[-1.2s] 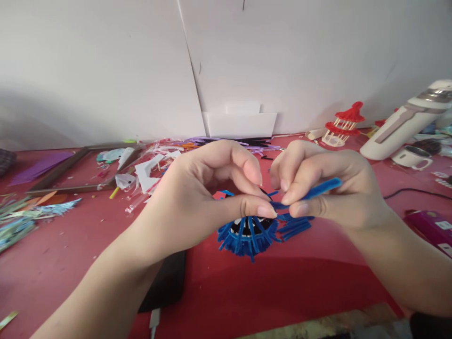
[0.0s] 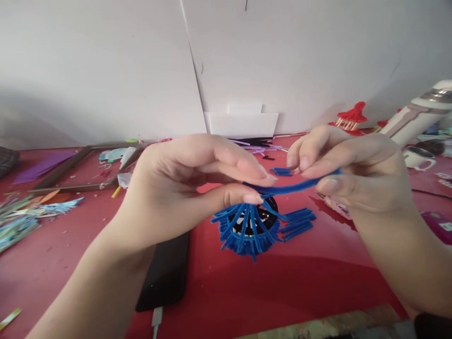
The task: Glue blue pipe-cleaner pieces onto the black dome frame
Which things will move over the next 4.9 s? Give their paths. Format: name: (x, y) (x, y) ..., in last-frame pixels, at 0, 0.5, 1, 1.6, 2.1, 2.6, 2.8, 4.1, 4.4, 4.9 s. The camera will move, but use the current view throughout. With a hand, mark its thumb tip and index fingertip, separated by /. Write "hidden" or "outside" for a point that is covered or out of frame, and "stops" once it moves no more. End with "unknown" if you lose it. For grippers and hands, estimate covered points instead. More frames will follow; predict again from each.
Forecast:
blue pipe-cleaner piece: (292, 188) (281, 184) (271, 213) (270, 214) (271, 214) (277, 218) (278, 218) (274, 219) (273, 224) (273, 224)
black dome frame with blue spokes: (248, 225) (248, 225) (248, 225) (248, 225) (262, 217) (258, 218) (257, 218) (249, 224) (247, 228) (246, 230)
left hand: (264, 199)/(261, 178) (252, 181)/(254, 157) (250, 208)/(243, 183) (242, 199)/(238, 188) (241, 201)/(237, 186) (253, 202)/(243, 180) (252, 201)/(242, 179) (249, 214)/(244, 188) (248, 214)/(247, 194) (246, 213)/(239, 189)
right hand: (313, 189)/(312, 185) (301, 202)/(314, 203) (290, 229)/(293, 239) (285, 225)/(287, 230) (282, 224)/(282, 230) (281, 226)/(281, 231) (281, 227)/(282, 232) (281, 229)/(272, 229) (281, 234)/(271, 236) (281, 234)/(271, 236)

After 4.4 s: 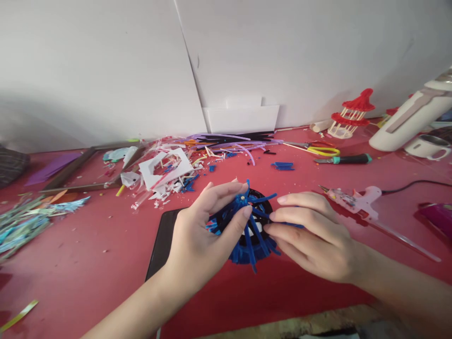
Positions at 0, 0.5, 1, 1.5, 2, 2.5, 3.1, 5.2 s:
pink hot glue gun: (357, 201) (357, 201) (357, 201) (357, 201) (357, 201) (357, 201) (357, 201) (335, 233)
left hand: (246, 209)/(244, 190) (243, 209)/(236, 184) (224, 192)/(221, 187) (244, 203)/(226, 176) (245, 204)/(230, 177) (240, 204)/(237, 194) (242, 209)/(246, 195) (239, 231)/(235, 188)
right hand: (280, 229)/(269, 232) (280, 229)/(270, 232) (278, 232)/(269, 232) (280, 233)/(268, 231) (279, 233)/(269, 232) (280, 232)/(269, 232) (282, 223)/(267, 229) (317, 229)/(317, 222)

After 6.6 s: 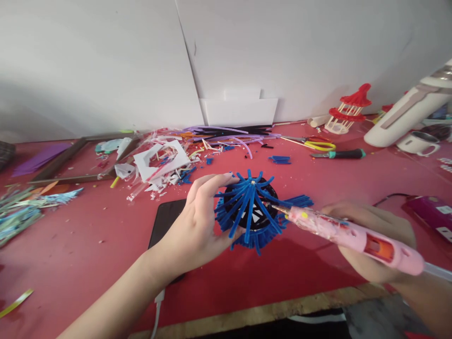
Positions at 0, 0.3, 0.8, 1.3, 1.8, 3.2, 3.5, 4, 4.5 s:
blue pipe-cleaner piece: hidden hidden hidden hidden hidden (305, 174) (288, 139) (259, 140) (280, 126)
pink hot glue gun: (351, 236) (350, 225) (350, 213) (349, 206) (370, 199) stops

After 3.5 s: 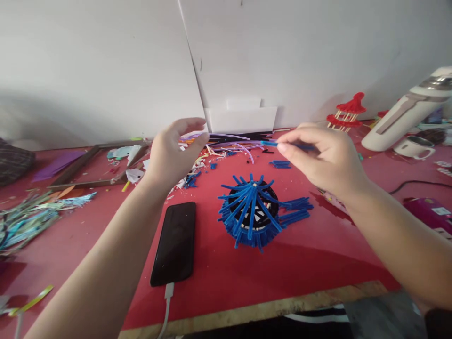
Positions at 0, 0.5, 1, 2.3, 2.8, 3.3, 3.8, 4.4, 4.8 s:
blue pipe-cleaner piece: (286, 145) (260, 147) (277, 136) (273, 154) (268, 152) (281, 201) (274, 206) stops
left hand: (209, 140)/(207, 126) (243, 154)/(253, 146) (248, 144)/(247, 145) (245, 151)/(242, 153) (241, 146)/(243, 146) (256, 203)/(242, 171) (251, 203)/(248, 178) (260, 195)/(255, 170) (261, 192)/(256, 169)
right hand: (281, 147)/(277, 152) (257, 145)/(257, 152) (255, 145)/(256, 138) (272, 160)/(281, 158) (285, 145)/(281, 146) (303, 214)/(298, 219) (297, 219)/(289, 221) (290, 213)/(287, 215) (288, 214)/(285, 216)

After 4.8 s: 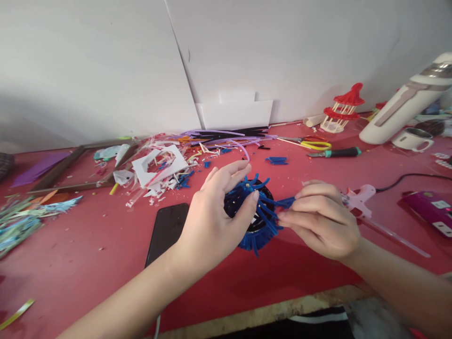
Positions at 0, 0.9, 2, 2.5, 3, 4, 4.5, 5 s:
pink hot glue gun: (357, 198) (357, 198) (351, 189) (324, 229) (320, 225) (346, 242) (357, 234) (365, 228)
left hand: (255, 194)/(249, 169) (255, 196)/(241, 156) (254, 232)/(238, 180) (253, 229)/(237, 190) (253, 230)/(237, 191) (250, 226)/(237, 190) (251, 228)/(237, 190) (256, 231)/(235, 185)
right hand: (285, 216)/(282, 218) (282, 219)/(279, 219) (344, 190)/(340, 184) (318, 215)/(309, 212) (311, 212)/(308, 213) (333, 226)/(334, 230) unknown

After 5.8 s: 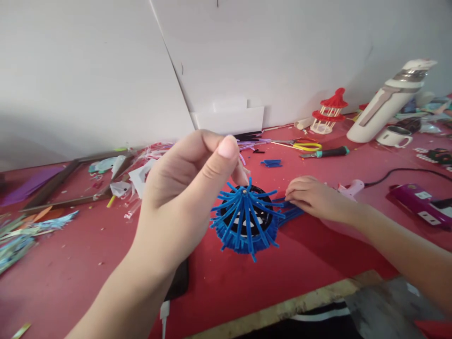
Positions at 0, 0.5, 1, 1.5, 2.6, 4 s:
blue pipe-cleaner piece: hidden (277, 163) (259, 159) (284, 163) (258, 189) (272, 215)
left hand: (233, 143)/(239, 171) (261, 169)/(259, 164) (252, 161)/(256, 158) (250, 149)/(247, 157) (252, 166)/(240, 184) (240, 204)/(242, 186)
right hand: (290, 200)/(287, 204) (286, 161)/(282, 165) (260, 154)/(258, 160) (258, 180)/(257, 158) (283, 199)/(270, 205) (284, 224)/(285, 230)

